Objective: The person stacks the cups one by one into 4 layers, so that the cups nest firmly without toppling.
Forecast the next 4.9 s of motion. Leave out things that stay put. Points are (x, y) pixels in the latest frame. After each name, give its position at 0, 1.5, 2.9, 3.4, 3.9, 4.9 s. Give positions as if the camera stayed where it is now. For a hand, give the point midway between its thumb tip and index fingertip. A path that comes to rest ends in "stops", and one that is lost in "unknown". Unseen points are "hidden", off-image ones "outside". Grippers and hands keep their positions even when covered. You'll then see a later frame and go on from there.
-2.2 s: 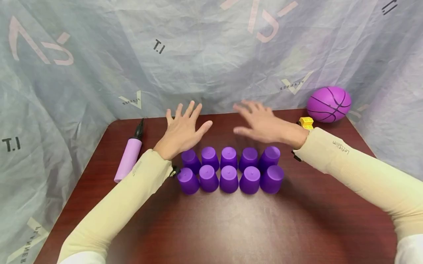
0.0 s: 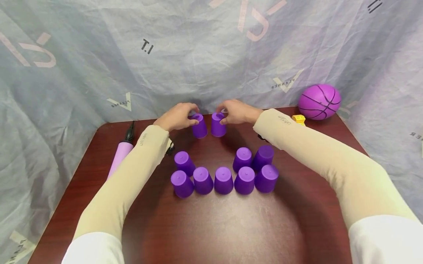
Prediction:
purple plastic cup: (184, 162) (185, 162) (182, 153) (179, 144) (179, 136) (178, 130)
purple plastic cup: (243, 158) (242, 159) (240, 144) (238, 134) (238, 125) (239, 123)
left hand: (201, 118) (183, 162) (180, 150) (178, 140) (177, 132) (177, 125)
right hand: (222, 119) (246, 156) (246, 141) (245, 131) (244, 121) (241, 117)

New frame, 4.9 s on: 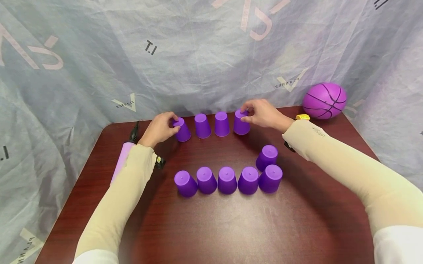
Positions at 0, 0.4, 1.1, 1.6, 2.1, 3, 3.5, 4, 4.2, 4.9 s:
purple plastic cup: (267, 157) (267, 157) (267, 157) (267, 157) (267, 157) (268, 159) (267, 158) (266, 157) (266, 155) (255, 142)
purple plastic cup: (186, 183) (186, 183) (186, 183) (186, 183) (186, 183) (186, 185) (186, 184) (185, 183) (183, 177) (182, 149)
left hand: (181, 125) (181, 123) (177, 124) (179, 147) (183, 173) (188, 182) (187, 183) (185, 180) (184, 174) (183, 145)
right hand: (244, 117) (245, 116) (250, 114) (263, 132) (273, 153) (274, 157) (274, 156) (273, 153) (272, 150) (261, 135)

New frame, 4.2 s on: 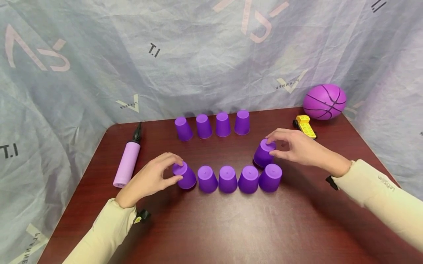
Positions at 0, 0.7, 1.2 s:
purple plastic cup: (264, 153) (253, 138) (242, 114)
purple plastic cup: (184, 175) (184, 148) (187, 126)
left hand: (185, 172) (185, 144) (188, 120)
right hand: (272, 150) (260, 135) (249, 110)

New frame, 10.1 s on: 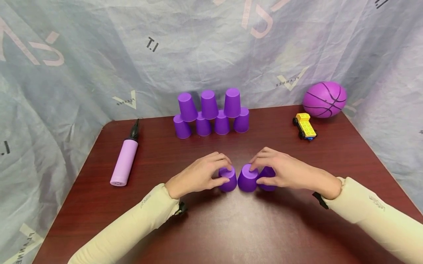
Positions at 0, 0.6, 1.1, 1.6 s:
purple plastic cup: (227, 178) (227, 178) (228, 179) (216, 155)
purple plastic cup: (248, 178) (248, 178) (248, 179) (244, 157)
left hand: (233, 177) (228, 178) (230, 179) (218, 152)
right hand: (256, 177) (255, 177) (255, 177) (251, 154)

